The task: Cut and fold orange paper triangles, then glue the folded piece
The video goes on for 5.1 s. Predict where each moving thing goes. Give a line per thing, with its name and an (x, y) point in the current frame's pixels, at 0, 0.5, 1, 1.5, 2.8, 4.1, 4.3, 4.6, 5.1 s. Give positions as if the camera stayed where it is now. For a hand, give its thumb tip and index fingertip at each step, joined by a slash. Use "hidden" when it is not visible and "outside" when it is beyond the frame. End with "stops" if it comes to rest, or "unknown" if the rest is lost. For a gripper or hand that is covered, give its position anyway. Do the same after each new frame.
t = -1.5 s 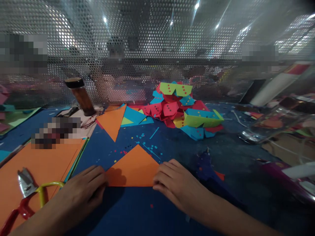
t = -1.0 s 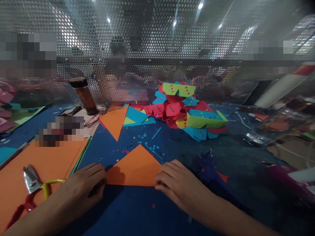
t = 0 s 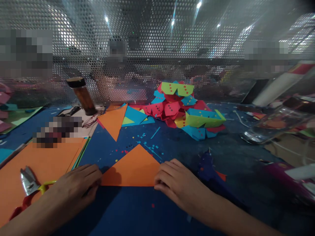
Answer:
left hand: (95, 182)/(97, 189) (109, 183)/(106, 189) (112, 179)/(107, 186) (113, 178)/(107, 184) (110, 187)/(118, 187) (123, 205)/(130, 186) (127, 209)/(132, 185) (130, 211)/(134, 186) (136, 215)/(137, 188)
right hand: (155, 186)/(158, 187) (155, 186)/(158, 187) (155, 182)/(158, 186) (155, 179)/(162, 184) (155, 179)/(162, 181) (156, 180)/(163, 183) stops

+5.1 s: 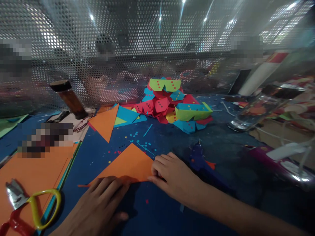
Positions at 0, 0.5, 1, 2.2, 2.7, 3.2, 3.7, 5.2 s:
left hand: (130, 213)/(131, 187) (136, 217)/(136, 185) (135, 211)/(136, 185) (134, 211)/(135, 184) (134, 213)/(136, 185) (133, 211)/(136, 184) (132, 211)/(138, 184) (132, 210)/(137, 187)
right hand: (149, 178)/(156, 178) (150, 178)/(157, 179) (153, 178)/(160, 179) (165, 176)/(171, 180) (167, 176)/(174, 178) (173, 175)/(174, 177) (177, 174)/(173, 177) (159, 175)/(158, 178)

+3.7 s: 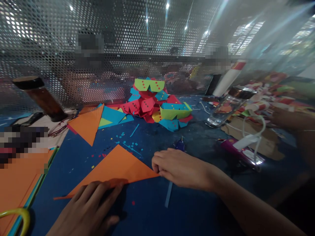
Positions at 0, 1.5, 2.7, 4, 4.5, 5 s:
left hand: (118, 214)/(124, 186) (118, 213)/(124, 189) (117, 212)/(125, 188) (111, 222)/(110, 192) (101, 226)/(102, 193) (92, 231)/(93, 194)
right hand: (162, 171)/(158, 174) (146, 173)/(144, 177) (140, 178)/(140, 179) (136, 178)/(140, 177) stops

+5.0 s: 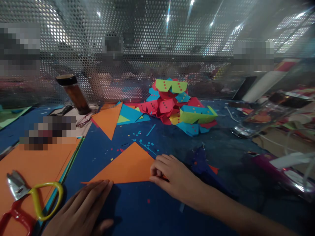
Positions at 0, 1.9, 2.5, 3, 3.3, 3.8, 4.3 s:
left hand: (108, 219)/(110, 185) (105, 205)/(118, 195) (120, 188)/(129, 183) (120, 184)/(129, 183) (123, 186)/(130, 183) (123, 185)/(129, 182) (121, 183)/(127, 186)
right hand: (152, 178)/(155, 178) (152, 178)/(155, 178) (151, 180)/(152, 178) (151, 180)/(152, 178) (151, 177)/(153, 179) (149, 184)/(151, 180) (151, 181)/(153, 182)

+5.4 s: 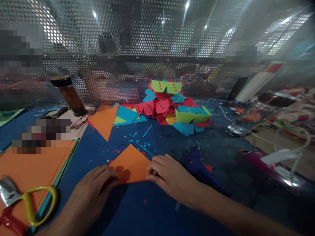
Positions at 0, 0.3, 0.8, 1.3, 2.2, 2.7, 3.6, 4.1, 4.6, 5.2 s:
left hand: (116, 178)/(118, 181) (116, 177)/(118, 180) (112, 179)/(119, 184) (107, 186)/(125, 184) (123, 203)/(133, 182) (122, 201)/(136, 184) (121, 202)/(134, 186) (121, 201)/(134, 185) (121, 201)/(135, 183) (120, 200)/(136, 183)
right hand: (146, 177)/(151, 178) (148, 176)/(151, 177) (150, 175)/(153, 176) (153, 174)/(153, 177) (158, 173)/(154, 177) (160, 167)/(154, 172) (148, 186)/(138, 182) (152, 181)/(155, 182) (157, 173)/(156, 173) (174, 174)/(156, 173)

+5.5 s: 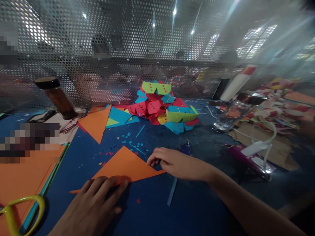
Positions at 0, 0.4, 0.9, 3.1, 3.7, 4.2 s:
orange paper triangle: (123, 168) (123, 167) (123, 168) (117, 171) stops
left hand: (113, 202)/(129, 183) (115, 204)/(128, 185) (111, 210)/(119, 186) unknown
right hand: (162, 164)/(148, 167) (145, 177)/(144, 173) (146, 176)/(145, 173) stops

